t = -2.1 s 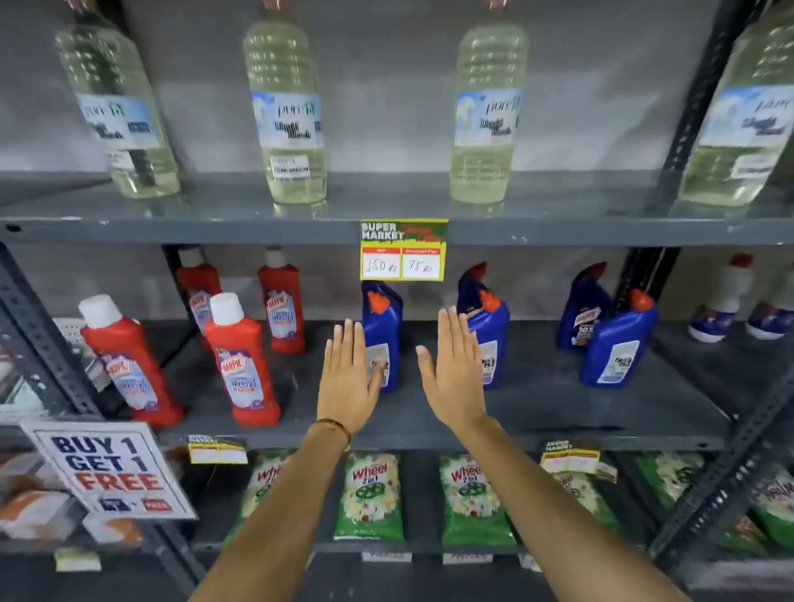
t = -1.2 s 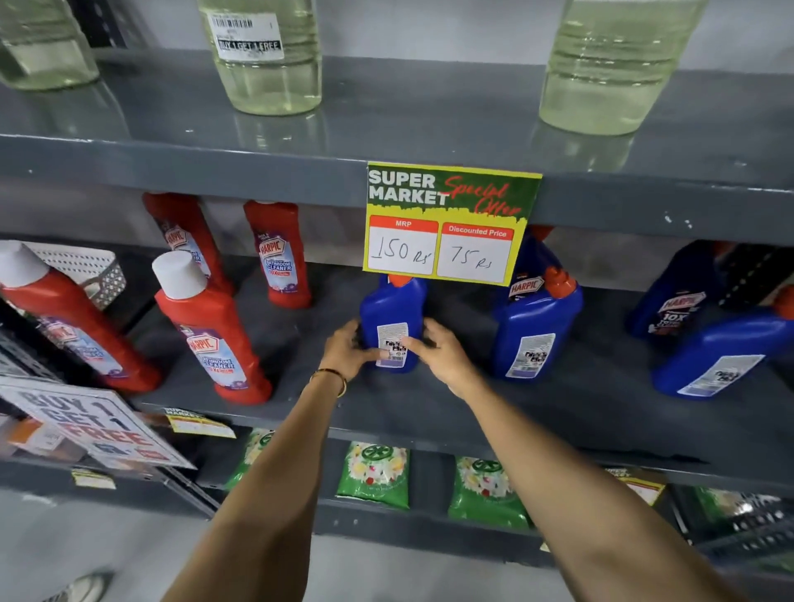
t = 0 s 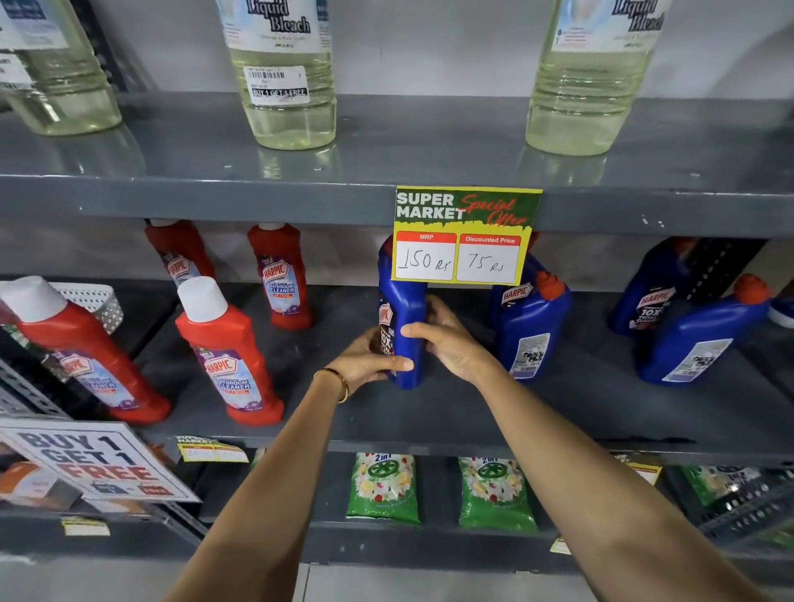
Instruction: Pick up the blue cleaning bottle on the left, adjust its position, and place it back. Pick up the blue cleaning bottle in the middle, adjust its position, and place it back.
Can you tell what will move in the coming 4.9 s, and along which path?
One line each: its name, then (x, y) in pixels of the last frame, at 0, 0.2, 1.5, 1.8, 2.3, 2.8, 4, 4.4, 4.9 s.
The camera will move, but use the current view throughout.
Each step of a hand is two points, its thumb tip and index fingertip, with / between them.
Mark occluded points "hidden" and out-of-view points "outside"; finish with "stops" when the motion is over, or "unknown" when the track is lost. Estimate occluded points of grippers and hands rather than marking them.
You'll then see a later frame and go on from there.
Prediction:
blue Harpic bottle with orange cap: (404, 320) (400, 314) (398, 337) stops
blue Harpic bottle with orange cap: (531, 330) (531, 330) (531, 330) (531, 330) (528, 323) (548, 312) (539, 336) stops
left hand: (413, 368)/(404, 336) (415, 357)/(397, 329) (478, 372)/(437, 355) (517, 358)/(478, 328) (536, 350)/(506, 337) (548, 348)/(526, 331) (545, 361)/(512, 348) (540, 362)/(506, 348) (614, 384)/(580, 361)
right hand: (399, 333)/(401, 306) (401, 324)/(403, 300) (523, 366)/(550, 350) (548, 347)/(574, 331) (546, 330)/(538, 314) (523, 324)/(536, 294) (551, 347)/(544, 317) (552, 348)/(548, 316) (665, 347)/(692, 334)

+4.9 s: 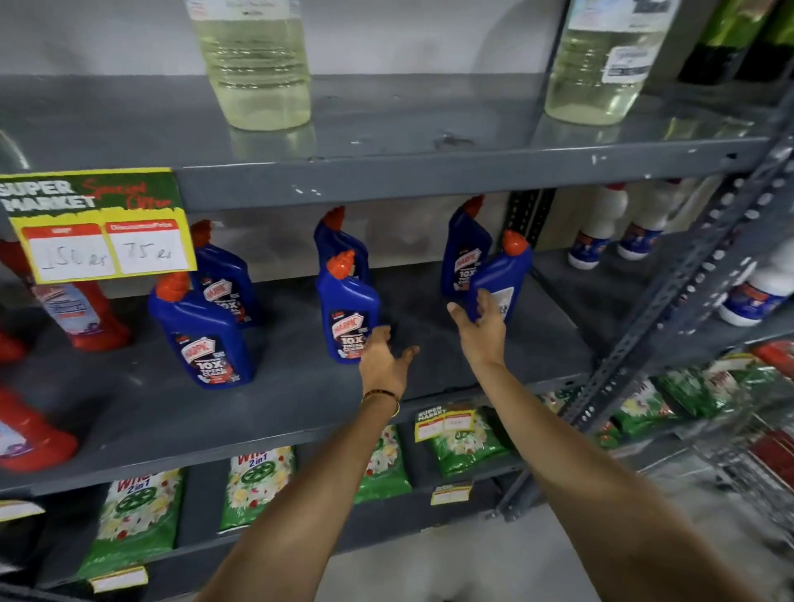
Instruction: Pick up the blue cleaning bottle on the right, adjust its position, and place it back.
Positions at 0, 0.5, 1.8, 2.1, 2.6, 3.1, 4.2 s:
blue Harpic bottle with orange cap: (500, 282) (493, 288) (506, 278) (508, 277) (491, 272) (487, 290) (500, 316)
left hand: (416, 346)/(391, 329) (484, 321)/(459, 297) (504, 323)/(497, 297) (517, 315)/(495, 293) (503, 307)/(464, 289) (482, 316)/(459, 304) (496, 351)/(475, 342)
right hand: (451, 304)/(478, 289) (499, 296)/(510, 283) (504, 293)/(494, 271) (510, 285)/(497, 268) (503, 291)/(498, 268) (503, 310)/(494, 288) (509, 357)/(503, 341)

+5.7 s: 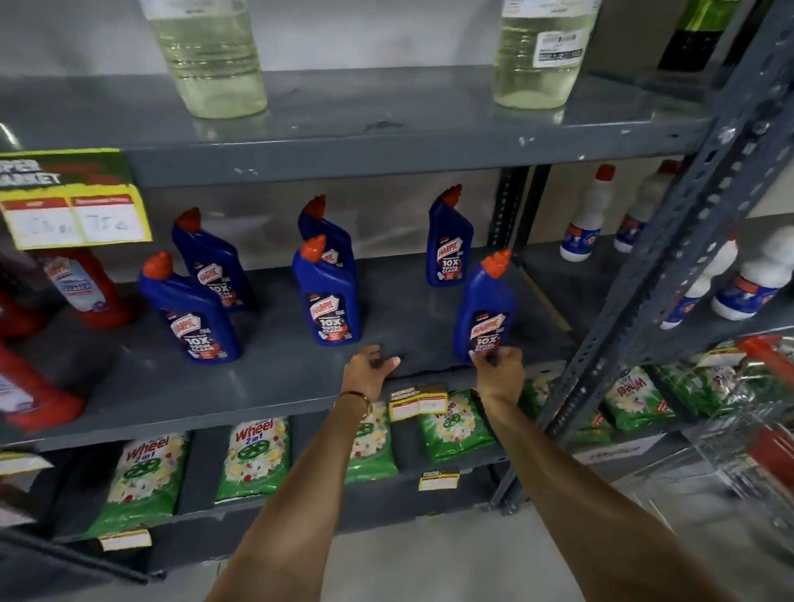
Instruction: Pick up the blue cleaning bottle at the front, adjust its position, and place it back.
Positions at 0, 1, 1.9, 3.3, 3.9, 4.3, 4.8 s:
blue Harpic bottle with orange cap: (192, 315) (192, 315) (192, 315) (192, 315) (190, 314) (192, 313) (183, 346)
blue Harpic bottle with orange cap: (326, 297) (329, 294) (334, 326) stops
left hand: (398, 361)/(378, 351) (321, 318)/(316, 317) (324, 353)/(314, 345) (220, 377)/(216, 372) (187, 348)/(178, 338) (188, 345)/(185, 339) (177, 380)/(172, 370)
right hand: (476, 353)/(491, 355) (344, 314)/(350, 306) (352, 344)/(356, 339) (321, 385)/(340, 379) (221, 342)/(253, 329) (219, 342)/(232, 330) (215, 379)/(233, 361)

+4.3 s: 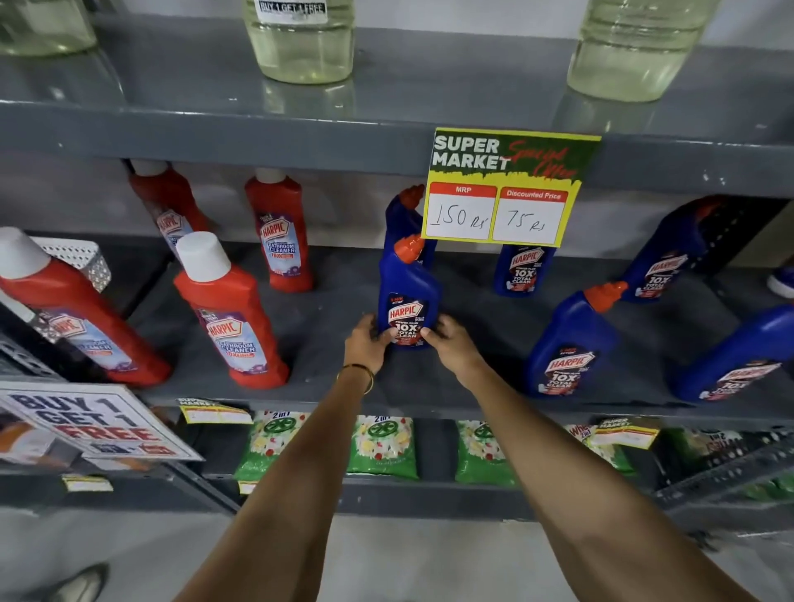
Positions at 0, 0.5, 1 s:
blue Harpic bottle with orange cap: (407, 298) (410, 335) (409, 344)
left hand: (395, 330)/(383, 320) (395, 367)/(379, 353) (393, 375)/(377, 365)
right hand: (420, 330)/(424, 318) (425, 371)/(433, 353) (425, 382)/(431, 367)

